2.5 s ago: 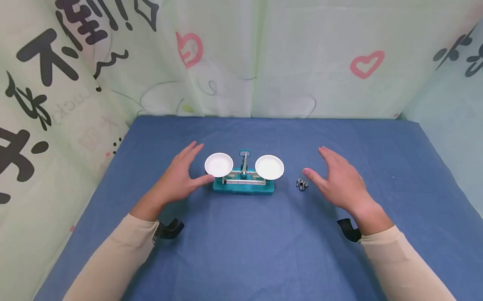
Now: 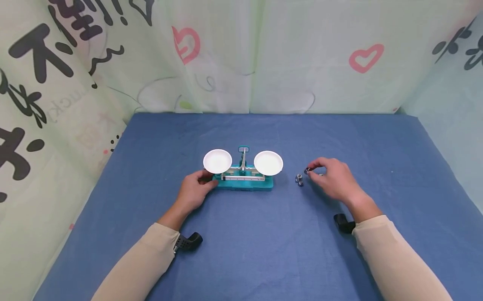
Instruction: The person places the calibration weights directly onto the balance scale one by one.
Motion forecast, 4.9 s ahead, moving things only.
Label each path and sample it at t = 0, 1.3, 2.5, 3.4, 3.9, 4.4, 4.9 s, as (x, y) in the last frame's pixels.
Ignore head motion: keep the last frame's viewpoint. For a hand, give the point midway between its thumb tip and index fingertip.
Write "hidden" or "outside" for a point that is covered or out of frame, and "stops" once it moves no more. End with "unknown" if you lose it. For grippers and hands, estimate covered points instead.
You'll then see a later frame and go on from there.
medium steel calibration weight: (307, 170) (263, 157) (261, 163) stops
medium steel calibration weight: (299, 176) (299, 176) (299, 176) (299, 176) (298, 177) (298, 175) (294, 166)
right hand: (313, 171) (269, 159) (269, 158) (305, 173) (303, 175) (304, 173) (300, 165)

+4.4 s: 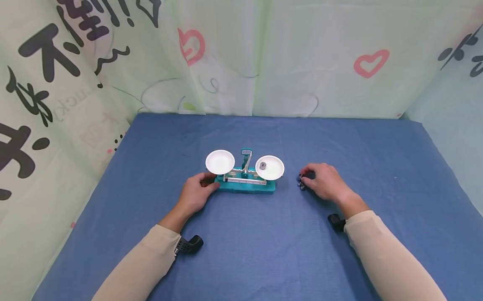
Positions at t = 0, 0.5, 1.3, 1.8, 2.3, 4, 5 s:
medium steel calibration weight: (300, 178) (297, 169) (275, 159) (271, 161) stops
small steel calibration weight: (303, 187) (303, 187) (303, 187) hidden hidden (304, 183) (281, 163)
right hand: (306, 176) (303, 168) (282, 161) (277, 162) (280, 160) (309, 184) (289, 163)

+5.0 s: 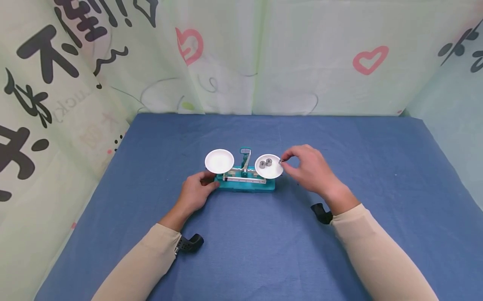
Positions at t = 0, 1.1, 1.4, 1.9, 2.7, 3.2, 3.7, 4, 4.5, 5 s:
tiny steel calibration weight: (299, 183) (299, 183) (299, 183) (299, 183) (299, 180) (294, 172) (282, 169) (273, 168) (269, 166) (269, 166)
right hand: (289, 162) (293, 160) (302, 168) (305, 177) (304, 179) (301, 173) (289, 170) (280, 169) (278, 167) (277, 165)

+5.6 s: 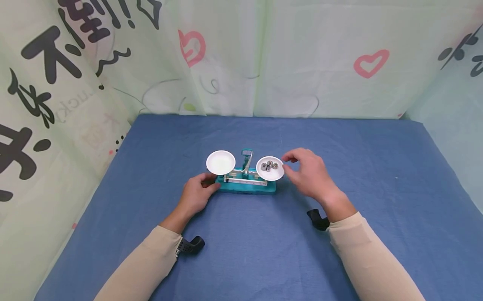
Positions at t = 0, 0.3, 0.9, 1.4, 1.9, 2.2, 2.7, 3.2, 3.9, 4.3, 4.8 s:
large steel calibration weight: (325, 182) (325, 182) (325, 182) (324, 181) (305, 166) (282, 155) (237, 150) (220, 156) (218, 165) stops
right hand: (290, 163) (310, 166) (330, 180) (328, 182) (311, 167) (288, 156) (244, 151) (227, 156) (226, 154) (243, 145) unknown

